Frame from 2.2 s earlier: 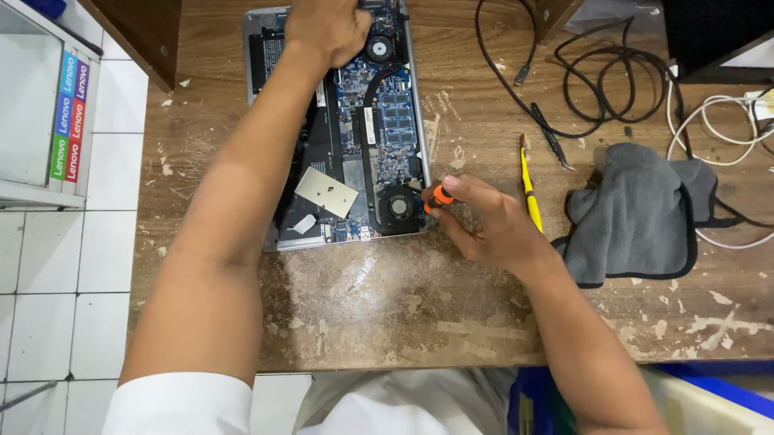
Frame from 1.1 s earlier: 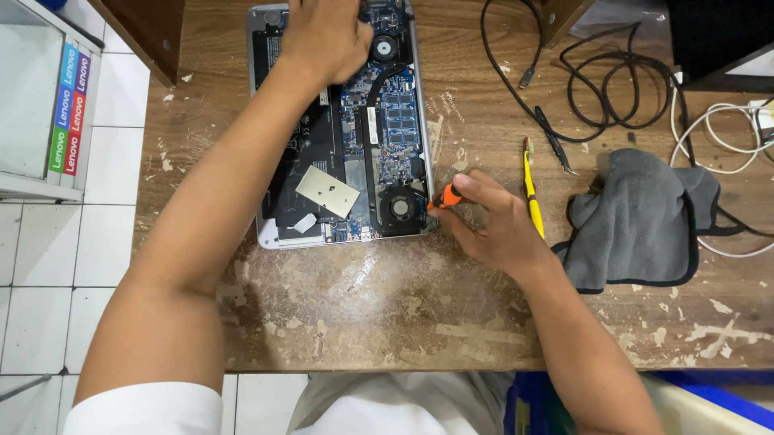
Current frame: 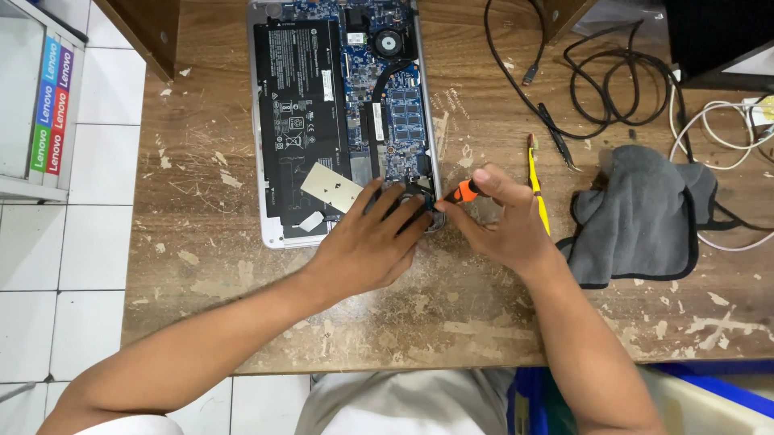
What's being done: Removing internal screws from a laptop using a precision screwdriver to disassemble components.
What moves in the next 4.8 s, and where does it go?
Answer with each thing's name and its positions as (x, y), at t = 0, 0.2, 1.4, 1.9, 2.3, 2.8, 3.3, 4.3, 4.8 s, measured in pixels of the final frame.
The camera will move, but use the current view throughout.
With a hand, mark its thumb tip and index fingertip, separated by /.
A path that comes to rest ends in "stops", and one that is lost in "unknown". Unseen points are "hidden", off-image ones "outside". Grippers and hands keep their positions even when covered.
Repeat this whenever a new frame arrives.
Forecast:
right hand: (445, 205)/(477, 175) (442, 208)/(469, 174) (445, 211)/(468, 172) (444, 211)/(466, 179) (449, 202)/(479, 168) (444, 205)/(471, 173) (442, 206)/(478, 170) (437, 207)/(457, 177) (445, 216)/(466, 179)

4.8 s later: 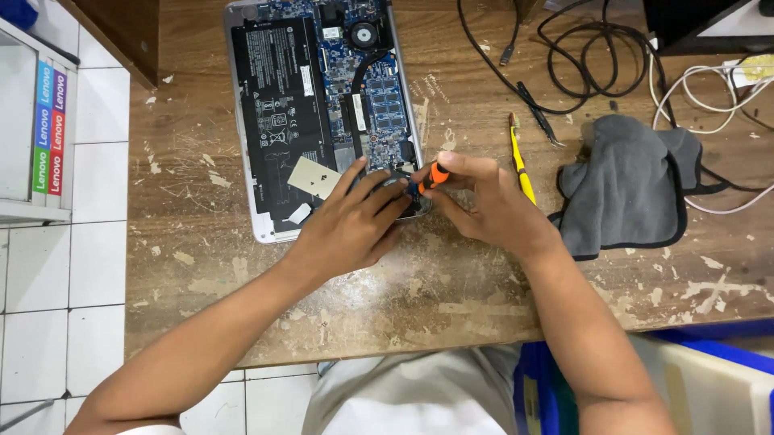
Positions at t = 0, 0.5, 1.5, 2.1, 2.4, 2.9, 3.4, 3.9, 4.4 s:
left hand: (404, 226)/(405, 205) (403, 228)/(404, 205) (378, 212)/(375, 199) (378, 212)/(376, 199) (380, 212)/(379, 198) (380, 211)/(378, 197) (380, 217)/(377, 197) (378, 219)/(376, 197) (360, 212)/(364, 185)
right hand: (429, 196)/(443, 156) (427, 193)/(439, 150) (427, 191)/(439, 144) (430, 191)/(445, 144) (433, 195)/(443, 150) (431, 193)/(440, 151) (431, 190)/(440, 143) (428, 189)/(432, 148) (426, 192)/(432, 142)

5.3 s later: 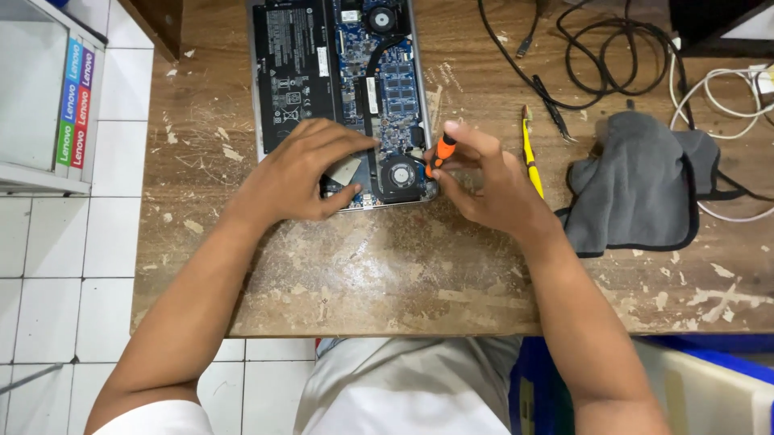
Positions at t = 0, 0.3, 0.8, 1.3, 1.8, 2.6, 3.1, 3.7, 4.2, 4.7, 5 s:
left hand: (361, 188)/(377, 151) (333, 160)/(349, 142) (340, 159)/(337, 158) (344, 159)/(335, 163) (352, 161)/(344, 162) (321, 155)/(319, 146) (327, 158)/(321, 154) (330, 164)/(328, 157) stops
right hand: (435, 174)/(447, 118) (434, 175)/(446, 127) (440, 175)/(452, 129) (447, 172)/(470, 126) (442, 173)/(458, 127) (433, 176)/(445, 137) (446, 175)/(470, 133) (445, 167)/(470, 113) (444, 169)/(462, 116) stops

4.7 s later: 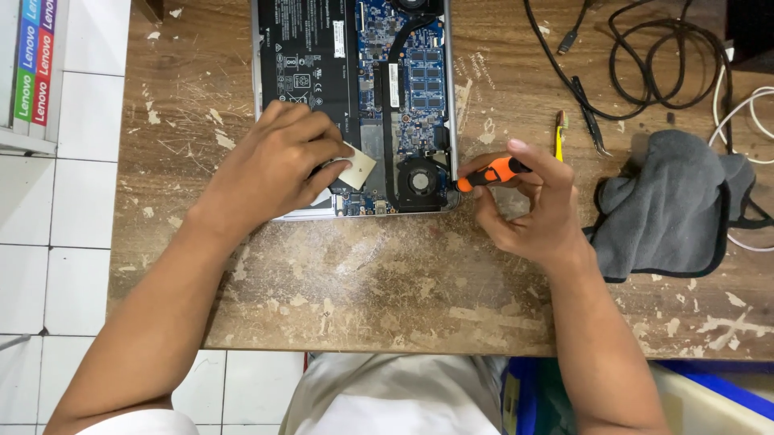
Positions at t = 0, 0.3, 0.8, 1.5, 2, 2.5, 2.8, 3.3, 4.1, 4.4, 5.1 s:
orange and black precision screwdriver: (490, 174) (489, 174) (482, 173) (476, 178) (470, 180) (478, 170) (486, 173) (433, 199) (395, 200) (398, 198) (438, 185)
left hand: (342, 168)/(340, 164) (343, 169)/(341, 163) (345, 170)/(343, 164) (358, 176)/(355, 170) (366, 183)/(362, 178) (353, 171)/(351, 169) (324, 172)/(342, 164) (313, 169)/(322, 160) (324, 176)/(330, 174) (325, 177)/(328, 176) (361, 191)/(353, 181)
right hand: (475, 186)/(512, 136) (474, 185)/(511, 135) (472, 185)/(503, 138) (474, 193)/(481, 161) (460, 193)/(471, 161) (463, 189)/(491, 140) (474, 187)/(520, 140) (429, 206)/(453, 191) (402, 212)/(396, 208) (404, 211)/(401, 206) (452, 192)/(465, 165)

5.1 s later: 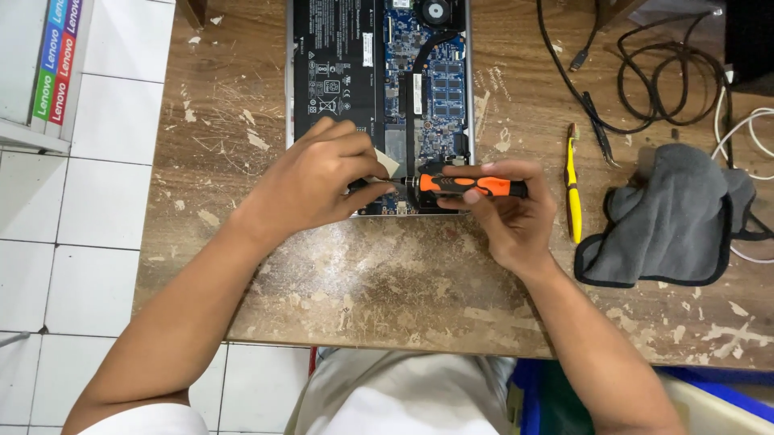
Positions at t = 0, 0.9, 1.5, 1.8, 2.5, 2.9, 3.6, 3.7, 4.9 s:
orange and black precision screwdriver: (462, 186) (469, 183) (483, 179) (475, 186) (447, 197) (433, 210) (427, 215) (427, 216) (432, 206)
left hand: (387, 191)/(380, 181) (392, 193)/(388, 193) (402, 218)/(405, 197) (397, 233)/(397, 215) (397, 231)/(402, 214) (397, 231)/(402, 216) (394, 201)/(390, 196) (393, 197)/(388, 195) (392, 195)/(389, 190)
right hand: (476, 193)/(489, 168) (477, 189)/(492, 162) (481, 183)/(537, 134) (461, 201)/(519, 147) (445, 207)/(470, 169) (437, 219)/(442, 197) (420, 223)/(432, 207) (421, 227)/(427, 210) (423, 215)/(435, 194)

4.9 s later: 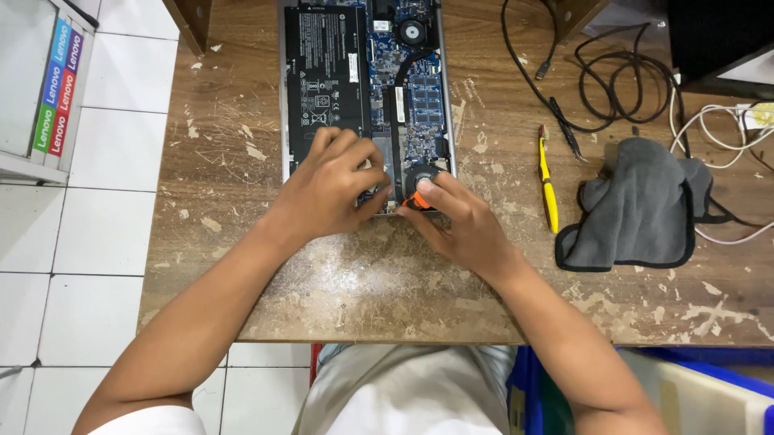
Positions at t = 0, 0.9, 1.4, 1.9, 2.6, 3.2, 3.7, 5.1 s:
left hand: (382, 193)/(379, 188) (371, 196)/(375, 182) (371, 191)/(370, 175) (371, 194)/(377, 177) (367, 186)/(366, 166) (366, 190)/(368, 168) (378, 158)/(377, 148) (394, 188)/(411, 159)
right hand: (411, 210)/(420, 185) (414, 209)/(430, 166) (406, 210)/(423, 175) (405, 208)/(417, 180) (416, 211)/(425, 179) (403, 210)/(421, 177) (402, 210)/(418, 174) (409, 208)/(425, 169)

